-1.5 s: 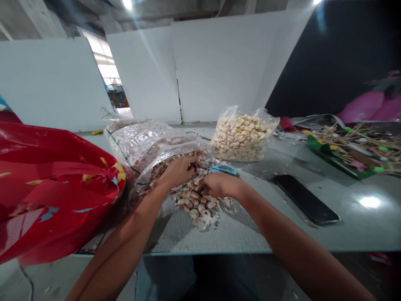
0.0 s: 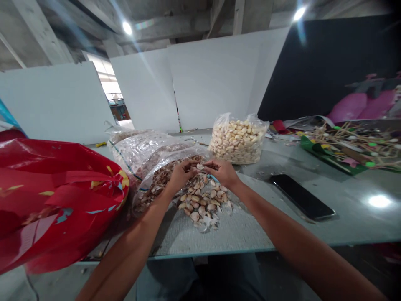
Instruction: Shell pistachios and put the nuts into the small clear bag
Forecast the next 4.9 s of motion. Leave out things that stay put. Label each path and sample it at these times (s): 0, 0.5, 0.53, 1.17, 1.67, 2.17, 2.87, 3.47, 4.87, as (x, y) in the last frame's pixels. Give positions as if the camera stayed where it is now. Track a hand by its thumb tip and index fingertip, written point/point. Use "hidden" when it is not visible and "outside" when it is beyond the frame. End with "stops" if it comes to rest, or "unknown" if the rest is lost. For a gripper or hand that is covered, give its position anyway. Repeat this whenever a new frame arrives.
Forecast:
blue-handled scissors: (214, 178) (214, 178) (214, 178) (214, 178) (214, 178) (214, 178) (219, 176) (227, 172) (227, 172)
left hand: (200, 172)/(200, 164) (201, 172)/(199, 166) (201, 172)/(199, 166) (198, 170)/(197, 165) (195, 168)/(197, 167) (190, 177)/(199, 176) (195, 168)/(196, 166) (197, 166)/(200, 167) (197, 166)/(196, 170)
right hand: (203, 169)/(201, 166) (203, 168)/(204, 169) (203, 168)/(204, 169) (205, 167)/(205, 166) (208, 170)/(205, 169) (233, 170)/(229, 170) (222, 173)/(223, 172) (206, 173)/(199, 169) (206, 176)/(199, 175)

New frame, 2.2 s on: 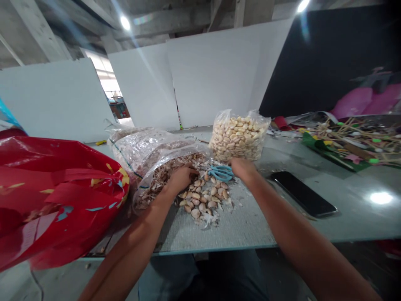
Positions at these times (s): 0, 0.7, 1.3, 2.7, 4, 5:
left hand: (191, 174)/(200, 173) (195, 166)/(197, 164) (197, 164)/(200, 165) (197, 164)/(196, 168) (197, 163)/(195, 166) (195, 162)/(196, 159)
right hand: (234, 167)/(229, 167) (223, 170)/(224, 169) (206, 171)/(199, 166) (206, 174)/(199, 173) (206, 177)/(200, 176) (204, 178)/(198, 179)

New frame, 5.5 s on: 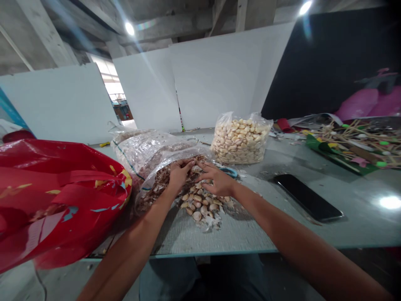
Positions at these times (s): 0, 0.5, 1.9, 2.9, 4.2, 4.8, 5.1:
left hand: (195, 162)/(193, 162) (196, 162)/(198, 160) (183, 153)/(195, 164) (194, 155)/(198, 161) (207, 166)/(205, 162) stops
right hand: (203, 184)/(195, 183) (202, 184)/(195, 179) (183, 193)/(182, 165) (197, 177)/(186, 166) (221, 160)/(215, 153) (210, 159)/(208, 158) (207, 162)/(207, 161)

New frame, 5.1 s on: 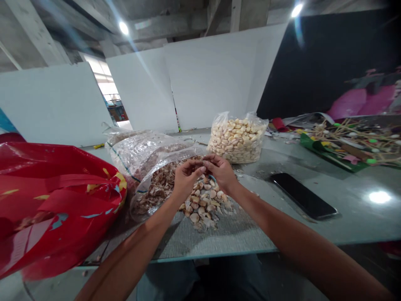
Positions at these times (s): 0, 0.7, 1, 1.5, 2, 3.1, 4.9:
left hand: (206, 169)/(204, 165) (205, 168)/(203, 172) (198, 163)/(199, 165) (205, 167)/(202, 169) (205, 167)/(202, 170) (201, 166)/(201, 165) (208, 175)/(213, 174)
right hand: (204, 163)/(203, 161) (202, 168)/(202, 162) (205, 164)/(204, 159) (202, 166)/(202, 163) (204, 166)/(202, 163) (202, 167)/(201, 165) (204, 171)/(209, 201)

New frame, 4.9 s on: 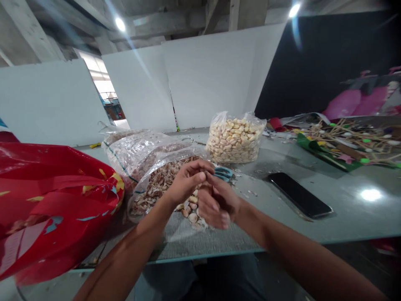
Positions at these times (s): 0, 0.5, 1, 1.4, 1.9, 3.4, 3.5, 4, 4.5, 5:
left hand: (206, 175)/(211, 174) (255, 252)/(241, 254) (265, 239)/(260, 221) (239, 229)/(226, 226) (231, 229)/(234, 232) (210, 212)/(213, 210) (210, 211)/(213, 210) (217, 213)/(218, 215) (216, 218)/(222, 218) (213, 216)/(218, 220)

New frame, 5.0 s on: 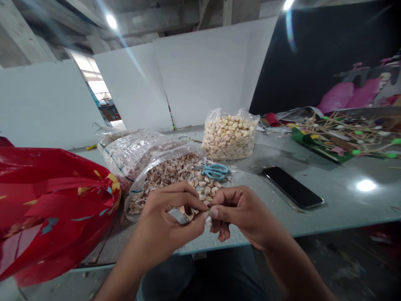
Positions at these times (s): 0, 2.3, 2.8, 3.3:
left hand: (204, 212)/(209, 215) (243, 241)/(244, 227) (241, 242)/(243, 226) (216, 217)/(224, 216)

